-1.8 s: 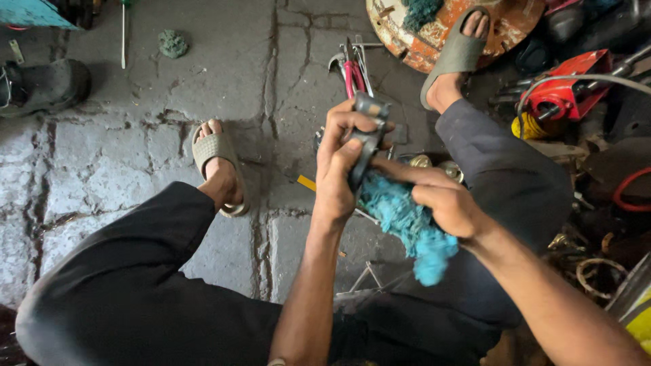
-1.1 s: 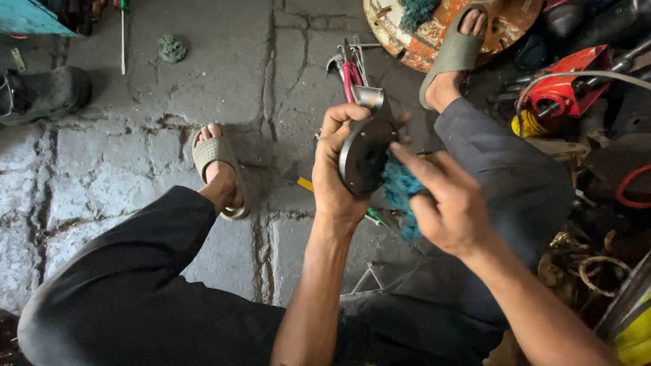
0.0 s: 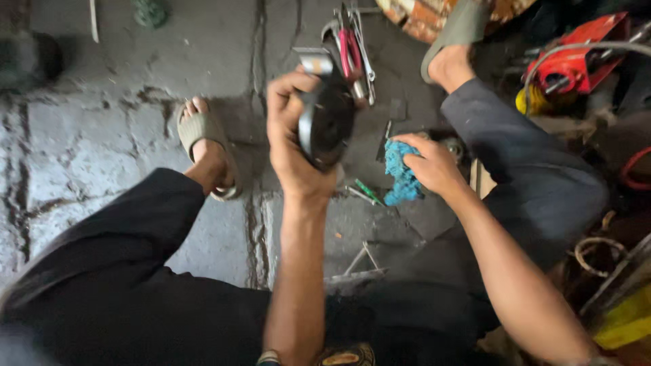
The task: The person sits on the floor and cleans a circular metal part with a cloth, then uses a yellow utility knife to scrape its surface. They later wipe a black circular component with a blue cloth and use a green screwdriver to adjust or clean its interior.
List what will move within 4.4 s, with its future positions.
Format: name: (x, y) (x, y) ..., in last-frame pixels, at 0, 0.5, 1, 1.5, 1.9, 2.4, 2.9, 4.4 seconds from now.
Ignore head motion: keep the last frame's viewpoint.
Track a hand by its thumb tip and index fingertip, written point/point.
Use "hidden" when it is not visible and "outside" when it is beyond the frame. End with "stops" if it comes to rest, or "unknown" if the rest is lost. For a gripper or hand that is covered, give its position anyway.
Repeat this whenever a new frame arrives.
black circular horn housing: (327, 119) (297, 118) (333, 124) (367, 126) (369, 129) (360, 135) (367, 135) (374, 140)
blue cloth: (401, 173) (413, 161) (411, 182) stops
translucent green screwdriver: (367, 191) (367, 191) (376, 169) (471, 105) (446, 111) (437, 129) (449, 121) (457, 130)
left hand: (294, 97)/(309, 91) (262, 103)/(276, 91) (301, 101)/(316, 82) (339, 99)/(359, 76) (351, 106)/(365, 86) (337, 111)/(352, 89) (344, 108)/(359, 87) (341, 101)/(360, 86)
right hand: (408, 156)/(393, 137) (371, 180)/(377, 174) (374, 179)/(383, 171) (463, 131)/(551, 53) (427, 135)/(511, 87) (412, 140)/(480, 94) (423, 129)/(489, 76) (437, 121)/(497, 127)

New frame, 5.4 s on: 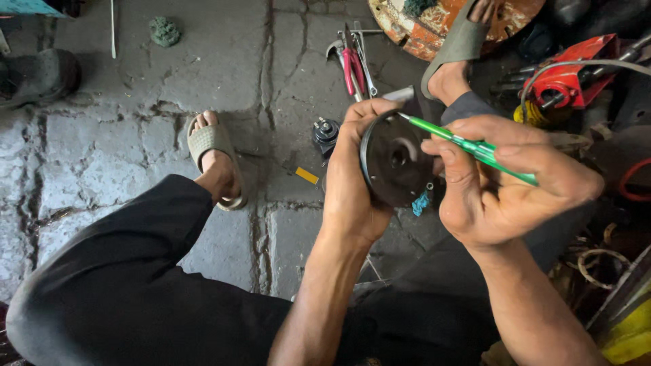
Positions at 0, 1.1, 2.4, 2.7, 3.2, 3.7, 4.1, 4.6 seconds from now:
black circular horn housing: (398, 157) (404, 175) (389, 154) (377, 161) (372, 168) (379, 177) (391, 181) (394, 177)
translucent green screwdriver: (470, 148) (462, 131) (443, 175) (448, 222) (446, 242) (444, 256) (411, 282) (417, 273)
left hand: (369, 115)/(388, 105) (385, 129)/(418, 127) (363, 125)/(384, 119) (329, 136)/(357, 127) (324, 138)/(356, 143) (328, 145)/(360, 155) (341, 151)/(365, 152) (337, 153)/(372, 158)
right hand: (446, 143)/(515, 148) (445, 140)/(511, 97) (425, 186)/(477, 150) (429, 221)/(449, 217) (453, 255)/(466, 236) (469, 272)/(469, 255) (410, 270)/(385, 251) (411, 287)/(444, 290)

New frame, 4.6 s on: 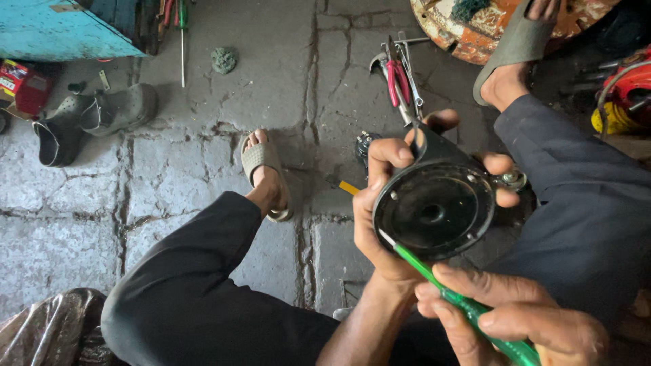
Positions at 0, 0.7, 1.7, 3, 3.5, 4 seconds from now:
black circular horn housing: (434, 204) (462, 235) (420, 198) (428, 203) stops
translucent green screwdriver: (463, 303) (631, 218) (520, 211) (501, 202) stops
left hand: (373, 179)/(410, 184) (376, 190)/(405, 166) (375, 166)/(399, 153) (392, 168)/(414, 147) (394, 165)/(419, 149) (393, 159)/(415, 143)
right hand: (456, 318)/(494, 326) (499, 286)/(540, 283) (524, 212)/(544, 190) (514, 212)/(533, 193) stops

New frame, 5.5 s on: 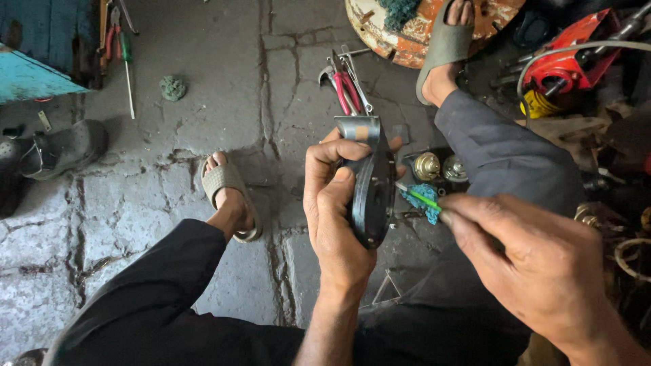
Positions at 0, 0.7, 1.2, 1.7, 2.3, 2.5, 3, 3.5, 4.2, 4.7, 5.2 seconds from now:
black circular horn housing: (372, 190) (371, 193) (377, 195) (370, 196) (355, 192) (366, 192) (385, 194) (391, 199) (379, 190) (373, 185) (372, 184)
translucent green screwdriver: (431, 203) (433, 226) (438, 210) (428, 220) (415, 195) (417, 179) (414, 169) (423, 169) (432, 171) (437, 203) (422, 200)
left hand: (345, 177)/(361, 155) (343, 178)/(362, 155) (351, 182)/(368, 162) (340, 187)/(359, 168) (317, 160)/(334, 151) (328, 156)/(347, 144) (353, 157)/(372, 146) (368, 160)/(392, 148) (345, 154)/(376, 150) (335, 156)/(358, 144) (337, 158)/(353, 144)
right hand: (450, 214)/(452, 194) (445, 234)/(443, 213) (454, 212)/(441, 196) (447, 226)/(437, 214) (428, 215)/(431, 190) (433, 202)/(436, 176) (436, 195)/(436, 170) (447, 182)/(439, 169) (450, 183)/(447, 166) (447, 208)/(445, 187) (428, 206)/(430, 186)

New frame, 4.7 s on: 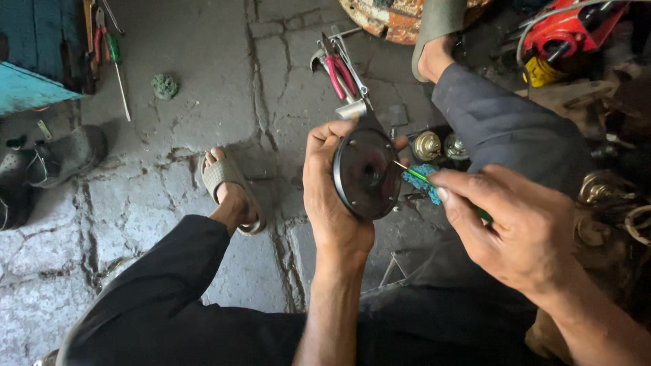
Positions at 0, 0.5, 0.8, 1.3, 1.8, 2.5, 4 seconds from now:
translucent green screwdriver: (432, 184) (416, 182) (411, 181) (405, 175) (416, 180) (414, 171) (425, 207)
left hand: (325, 143)/(348, 129) (326, 146)/(342, 130) (324, 143)/(338, 129) (320, 145)/(337, 135) (330, 145)/(346, 135) (330, 146)/(350, 131) (343, 144)/(363, 134)
right hand: (443, 188)/(439, 167) (423, 188)/(423, 167) (424, 191)/(424, 171) (421, 196)/(419, 176) (430, 193)/(429, 169) (430, 188)/(430, 162) (425, 208)/(398, 192)

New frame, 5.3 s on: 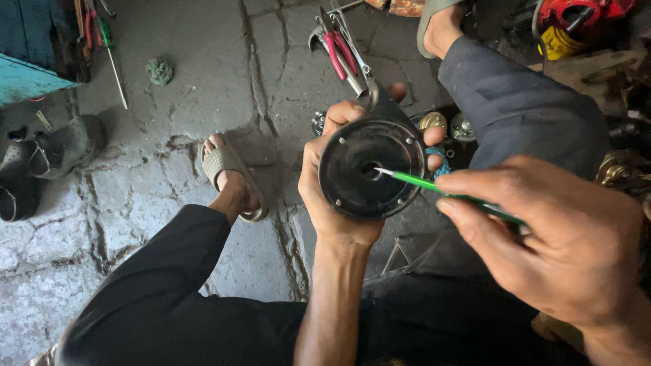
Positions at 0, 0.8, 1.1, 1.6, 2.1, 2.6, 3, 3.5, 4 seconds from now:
black circular horn housing: (371, 166) (381, 162) (386, 161) (381, 160) (384, 156) (382, 159) (377, 156) (362, 152) (376, 157)
translucent green screwdriver: (439, 189) (423, 165) (419, 138) (403, 151) (416, 125) (406, 192) (380, 193) (400, 194) (388, 197)
left hand: (328, 132)/(363, 124) (341, 127)/(374, 108) (351, 126)/(369, 114) (351, 116)/(370, 107) (349, 124)/(372, 119) (359, 127)/(375, 119) (346, 124)/(372, 112) (332, 129)/(358, 115) (344, 117)/(368, 114)
right hand: (447, 202)/(447, 171) (440, 181)/(445, 165) (438, 161)/(444, 140) (420, 163)/(419, 147) (415, 137)/(418, 118) (417, 212)/(397, 198) (415, 200)/(399, 193) (432, 208)/(406, 207) (427, 201)/(403, 205)

